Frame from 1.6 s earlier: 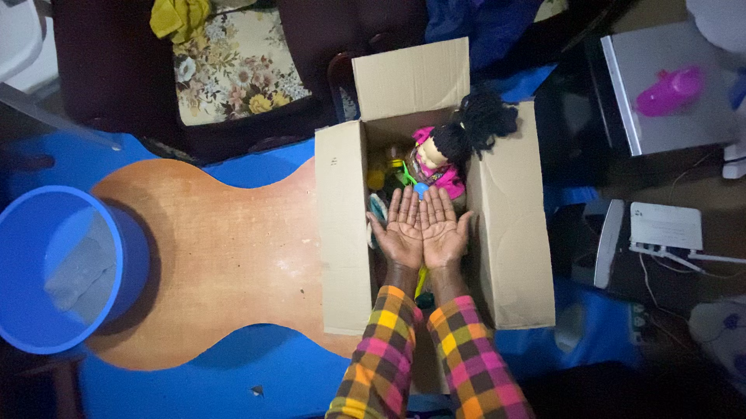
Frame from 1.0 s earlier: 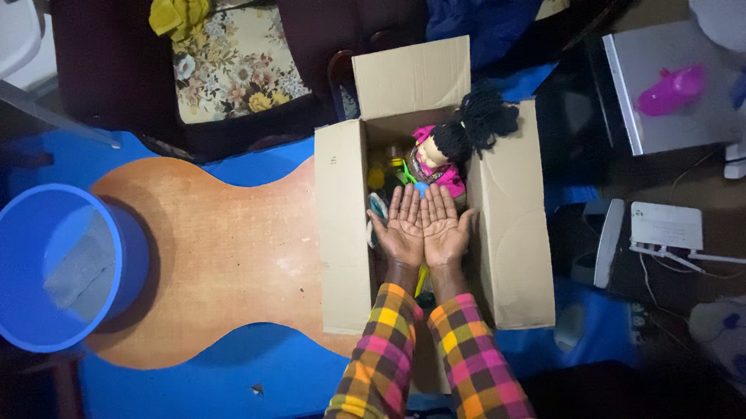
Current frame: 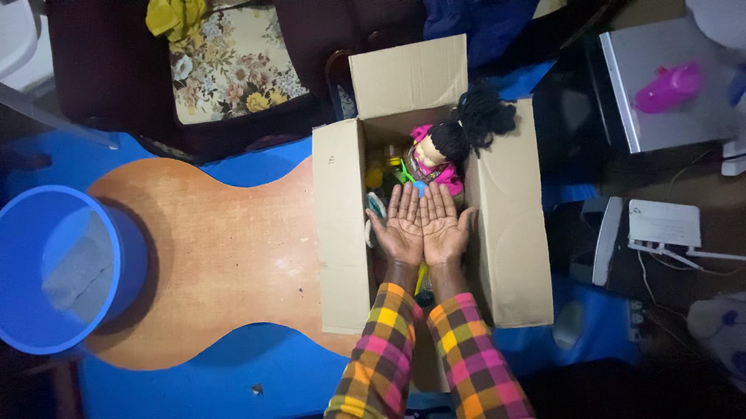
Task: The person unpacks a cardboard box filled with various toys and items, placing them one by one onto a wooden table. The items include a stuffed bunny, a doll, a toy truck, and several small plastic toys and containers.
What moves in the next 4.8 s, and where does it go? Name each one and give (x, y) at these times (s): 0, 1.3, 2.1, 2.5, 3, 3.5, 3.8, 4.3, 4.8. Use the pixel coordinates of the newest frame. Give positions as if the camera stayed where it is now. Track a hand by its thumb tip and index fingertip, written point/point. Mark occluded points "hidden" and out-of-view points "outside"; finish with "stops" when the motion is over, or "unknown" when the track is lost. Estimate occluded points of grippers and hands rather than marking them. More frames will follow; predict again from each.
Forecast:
white stuffed bunny in pink shirt: (374, 209) (393, 239) (413, 242) (335, 227) (254, 261) (254, 278) stops
blue unicorn toy phone: hidden hidden hidden hidden hidden hidden hidden (409, 215) (355, 256)
left hand: (366, 209)/(399, 184) (365, 245)/(374, 236) (421, 275)/(380, 233) (330, 263)/(332, 256) (264, 274)/(270, 276) (278, 282)/(280, 283) (290, 306)/(292, 301) (307, 276)/(309, 266) (364, 276)/(363, 262)
right hand: (475, 207)/(442, 185) (397, 229)/(408, 211) (425, 248)/(448, 206) (438, 225)/(439, 199) (417, 253)/(417, 247) (398, 218)/(399, 224) (401, 231)/(400, 217) (425, 229)/(428, 211) (405, 260)/(400, 247)

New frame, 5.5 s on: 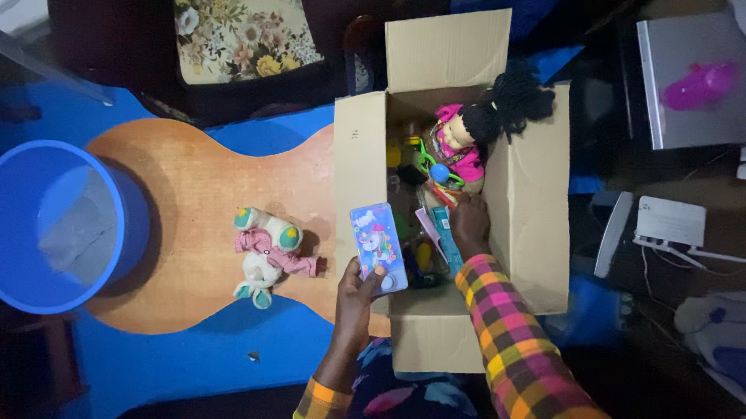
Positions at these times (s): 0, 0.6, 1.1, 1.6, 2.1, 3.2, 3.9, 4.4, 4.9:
blue unicorn toy phone: (379, 248) (375, 252) (309, 247) (320, 212) (321, 200) stops
red and yellow modeling clay box: (444, 197) (448, 199) (444, 236) (428, 242) (426, 244) (405, 246) (275, 229) (239, 237) (288, 200)
left hand: (381, 267)/(379, 253) (374, 272)/(371, 257) (310, 260)/(308, 250) (325, 222)/(327, 216) (315, 245)/(313, 232) (367, 259)/(382, 241) (261, 254)/(264, 245) (234, 261)/(236, 256) (282, 224)/(276, 219)
right hand: (453, 208)/(464, 199) (462, 207)/(465, 207) (463, 241)/(462, 234) (446, 245)/(445, 241) (446, 250)/(451, 238) (433, 294)/(421, 286) (451, 202)/(455, 192) (446, 195)/(455, 188) (461, 192)/(464, 192)

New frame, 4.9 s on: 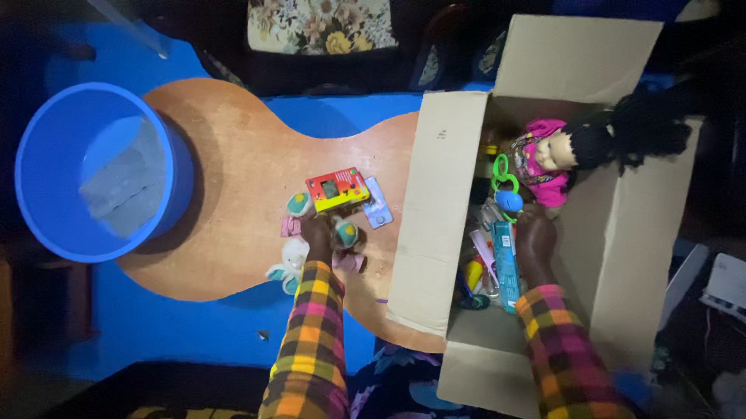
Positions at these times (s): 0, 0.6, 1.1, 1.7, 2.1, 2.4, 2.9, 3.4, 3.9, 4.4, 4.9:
green and blue butterfly rattle: (508, 200) (531, 247) (434, 292) (366, 242) (297, 194) (311, 193) (321, 147) stops
purple flower clip: hidden hidden hidden hidden hidden hidden hidden hidden hidden (472, 207) (488, 272)
left hand: (327, 213)/(320, 206) (363, 261)/(381, 253) (432, 304)/(420, 265) (366, 255)/(352, 238) (304, 195)/(284, 189) (316, 196)/(297, 187) (315, 209)/(291, 203) (452, 286)/(460, 274) (460, 295)/(468, 285) (463, 287)/(469, 278) (498, 286)/(474, 248)
right hand: (524, 215)/(526, 214) (543, 269)/(548, 258) (461, 305)/(455, 290) (468, 294)/(459, 279) (484, 296)/(477, 285) (474, 290)/(468, 280) (511, 280)/(519, 264) (486, 214)/(496, 212) (471, 172)/(471, 165) (465, 207)/(476, 196) (506, 261)/(500, 244)

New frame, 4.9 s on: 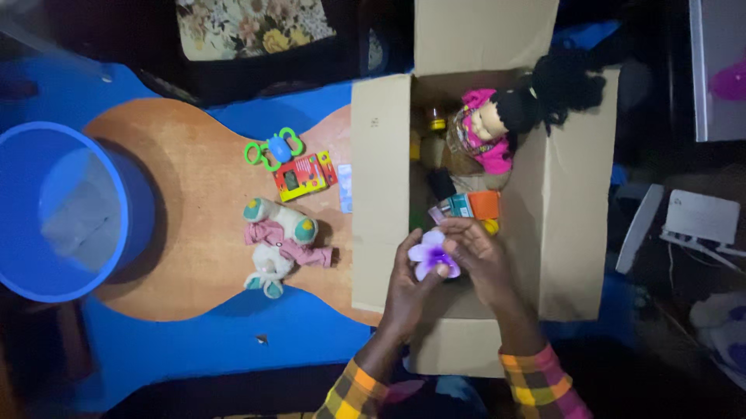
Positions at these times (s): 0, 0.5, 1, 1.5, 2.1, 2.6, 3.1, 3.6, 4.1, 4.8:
purple flower clip: (435, 255) (375, 269) (353, 296) (346, 300) (350, 299) (266, 276) (217, 249) (221, 243) (224, 236) (224, 236)
pink flower clip: hidden hidden hidden hidden (480, 225) (395, 229) (324, 199) (324, 209) (316, 208) (316, 208)
left hand: (444, 268)/(420, 233) (376, 270)/(370, 247) (357, 295)/(350, 272) (355, 304)/(342, 274) (354, 303)/(345, 272) (271, 275)/(266, 265) (219, 244)/(223, 244) (219, 240)/(227, 242) (228, 249)/(236, 254) (420, 290)/(422, 278)
right hand: (449, 241)/(444, 224) (453, 249)/(451, 250) (412, 249)/(415, 240) (418, 243)/(421, 237) (485, 235)/(489, 219) (395, 247)/(400, 229) (325, 213)/(329, 213) (332, 219)/(335, 213) (276, 252)/(290, 225) (498, 248)/(497, 243)

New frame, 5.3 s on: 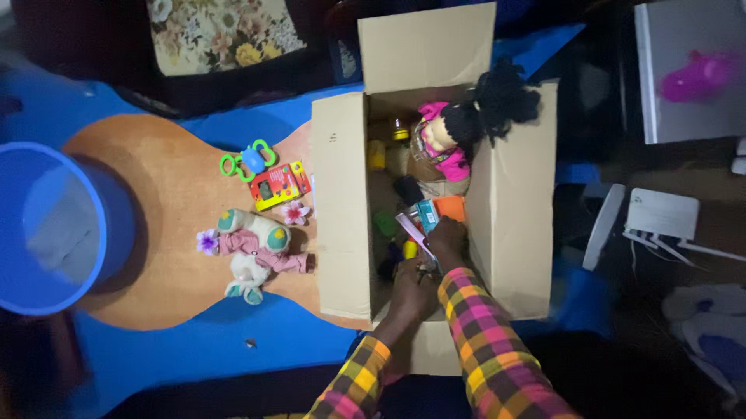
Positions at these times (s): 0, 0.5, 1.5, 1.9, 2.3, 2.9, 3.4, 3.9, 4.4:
long teal and white box: (429, 221) (431, 229) (325, 241) (206, 251) (196, 251) (189, 264) stops
black-haired doll in pink top and brown overalls: (434, 152) (434, 152) hidden hidden hidden (434, 144) (437, 151) (437, 228) (466, 271)
left hand: (427, 276)/(426, 261) (421, 265)/(403, 246) (339, 279)/(309, 246) (239, 265)/(200, 268) (223, 257)/(197, 269) (261, 261)/(233, 254) (386, 279)/(365, 244) (389, 275)/(371, 236) (429, 309)/(410, 237)
right hand: (428, 233)/(442, 225) (433, 221)/(433, 210) (415, 238)/(416, 237) (418, 245)/(419, 240) (413, 241)/(415, 234) (444, 180)/(464, 155) (436, 170)/(457, 157) (458, 243)/(479, 209) (528, 278)/(530, 224)

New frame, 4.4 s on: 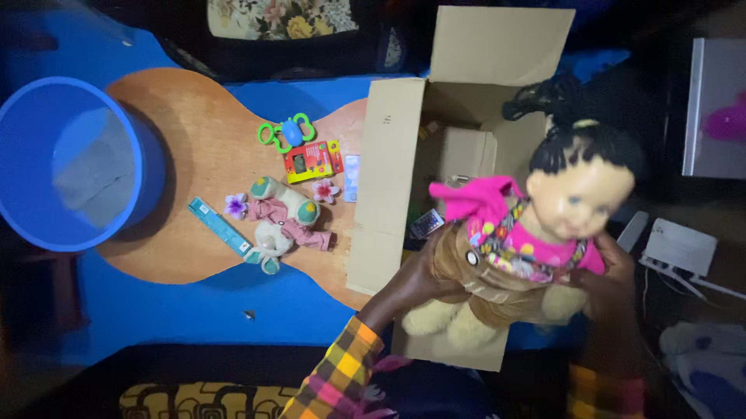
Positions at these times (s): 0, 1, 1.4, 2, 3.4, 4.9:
black-haired doll in pink top and brown overalls: (513, 256) (324, 227) (215, 160) (205, 191) stops
small white remote with colored buttons: (427, 222) (427, 222) (427, 222) (427, 222) (433, 250) (392, 250)
left hand: (467, 289)/(453, 221) (317, 277)/(297, 238) (230, 202)/(212, 185) (228, 221)/(199, 217) (425, 262)/(421, 233) (406, 257)/(381, 229)
right hand: (562, 274)/(569, 225) (416, 241)/(438, 209) (389, 231)/(413, 202) (399, 227)/(410, 210) (427, 250)/(424, 240) (412, 213)/(405, 214)

